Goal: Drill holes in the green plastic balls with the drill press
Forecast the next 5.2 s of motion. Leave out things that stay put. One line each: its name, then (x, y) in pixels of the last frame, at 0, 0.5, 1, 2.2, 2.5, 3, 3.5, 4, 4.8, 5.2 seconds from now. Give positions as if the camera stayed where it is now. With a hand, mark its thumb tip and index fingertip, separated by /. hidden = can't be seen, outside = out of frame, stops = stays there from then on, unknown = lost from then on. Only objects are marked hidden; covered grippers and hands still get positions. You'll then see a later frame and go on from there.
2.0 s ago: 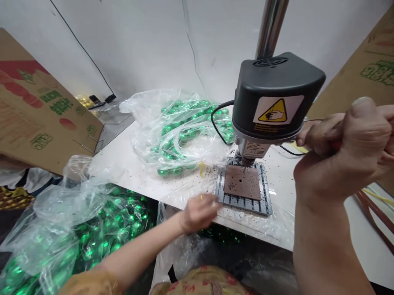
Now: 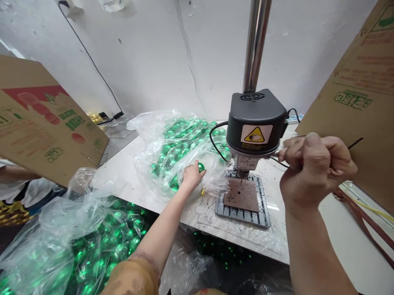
drill press feed lever with red grip: (291, 157) (289, 158) (294, 160) (289, 160) (286, 160) (283, 164) (282, 166) (290, 160) stops
shiny green plastic ball: (200, 168) (218, 179) (232, 181) (242, 188) (243, 188) (243, 188) (243, 188) (240, 192) hidden hidden
shiny green plastic ball: hidden (192, 173) (192, 173) (192, 173) (192, 173) (192, 173) (192, 173) (192, 173) (193, 173) (200, 167)
left hand: (204, 170)/(198, 164) (213, 174)/(218, 168) (234, 182)/(230, 172) (246, 195)/(240, 181) (246, 196)/(240, 181) (246, 196)/(241, 181) (247, 196)/(241, 181) (246, 200)/(238, 186) (197, 170)/(198, 168) (203, 166)/(202, 162)
right hand: (305, 138)/(306, 162) (306, 137)/(307, 162) (308, 138)/(301, 162) (307, 150)/(305, 175) (301, 157)/(306, 184) (297, 165)/(308, 189) (293, 172)/(300, 193) (306, 134)/(307, 161) (308, 136)/(308, 158) (309, 138)/(302, 160)

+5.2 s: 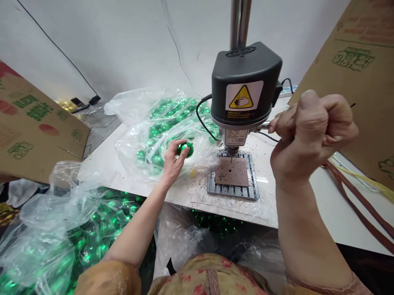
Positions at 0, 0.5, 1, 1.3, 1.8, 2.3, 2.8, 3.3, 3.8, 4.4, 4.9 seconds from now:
drill press feed lever with red grip: (281, 127) (286, 128) (286, 125) (285, 126) (283, 126) (279, 130) (275, 133) (275, 134) (280, 126) stops
shiny green plastic ball: (187, 149) (227, 170) (230, 164) (233, 164) (237, 165) (235, 164) (235, 163) (235, 163) (236, 165) hidden hidden
left hand: (190, 147)/(189, 144) (218, 161)/(221, 160) (229, 170)/(222, 157) (232, 171)/(227, 157) (237, 173)/(229, 160) (238, 172)/(230, 160) (238, 172)/(229, 159) (237, 172)/(229, 159) (238, 171)/(229, 159) (220, 246)/(236, 246) (193, 140)/(195, 137)
right hand: (305, 96)/(294, 127) (306, 96)/(295, 129) (306, 99)/(295, 131) (306, 100)/(294, 132) (306, 99)/(297, 132) (306, 115)/(295, 149) (290, 133)/(293, 157) (284, 143)/(285, 163) (299, 108)/(294, 145) (306, 93)/(295, 127) (302, 99)/(289, 130)

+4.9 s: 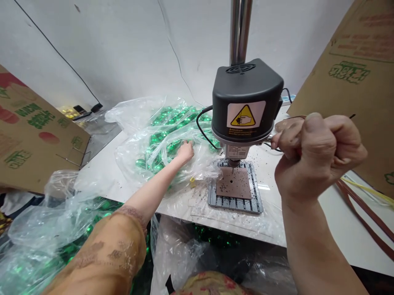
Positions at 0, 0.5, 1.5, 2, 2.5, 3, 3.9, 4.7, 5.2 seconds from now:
drill press feed lever with red grip: (283, 143) (283, 140) (288, 143) (290, 142) (283, 145) (277, 149) (287, 142) (283, 140) (283, 138)
shiny green plastic ball: hidden (189, 142) (224, 171) (233, 176) (234, 177) (234, 177) (232, 185) hidden hidden
left hand: (193, 148)/(195, 145) (196, 136)/(195, 139) (227, 170)/(217, 165) (237, 183)/(229, 168) (238, 185)/(230, 170) (238, 185)/(231, 170) (238, 195)/(230, 181) (193, 146)/(196, 146) (208, 134)/(205, 130)
right hand: (307, 118)/(295, 148) (307, 120)/(296, 150) (309, 124)/(303, 154) (312, 124)/(307, 155) (306, 137)/(300, 165) (292, 156)/(301, 180) (305, 107)/(308, 144) (312, 111)/(306, 144) (306, 116)/(296, 146)

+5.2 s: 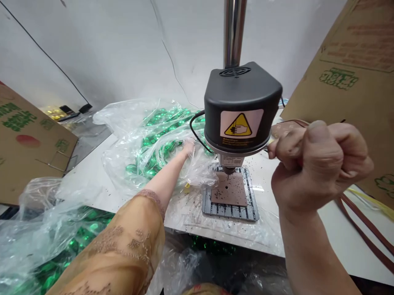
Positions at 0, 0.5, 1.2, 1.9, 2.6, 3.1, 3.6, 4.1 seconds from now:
drill press feed lever with red grip: (282, 149) (285, 151) (287, 153) (294, 155) (293, 145) (286, 154) (278, 157) (276, 159)
shiny green plastic ball: hidden hidden (218, 182) (218, 181) (229, 183) stops
right hand: (307, 126)/(296, 158) (310, 128)/(297, 160) (314, 131)/(301, 164) (312, 130)/(302, 165) (334, 72)/(307, 129) (316, 134)/(302, 171) (298, 159)/(301, 186) (287, 169)/(295, 192)

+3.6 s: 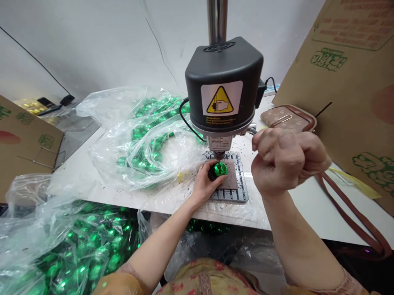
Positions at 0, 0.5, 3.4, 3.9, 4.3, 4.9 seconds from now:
drill press feed lever with red grip: (260, 137) (258, 139) (264, 125) (272, 128) (274, 127) (276, 127)
shiny green plastic ball: hidden hidden (149, 162) (209, 192) (210, 165) (218, 168)
left hand: (224, 175)/(218, 162) (225, 175)/(218, 162) (151, 158)/(148, 150) (210, 200)/(209, 186) (215, 168)/(207, 156) (222, 174)/(215, 160)
right hand: (277, 136)/(281, 163) (267, 147)/(275, 170) (294, 79)/(282, 123) (291, 82)/(287, 126) (296, 86)/(287, 129) (302, 87)/(286, 130)

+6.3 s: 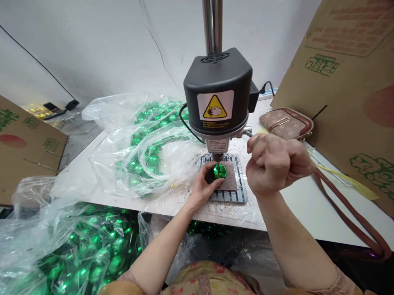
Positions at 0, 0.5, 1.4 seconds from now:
left hand: (224, 178)/(216, 164) (224, 178)/(217, 165) (222, 244)/(228, 238)
right hand: (266, 140)/(272, 166) (264, 153)/(266, 172) (279, 102)/(273, 136)

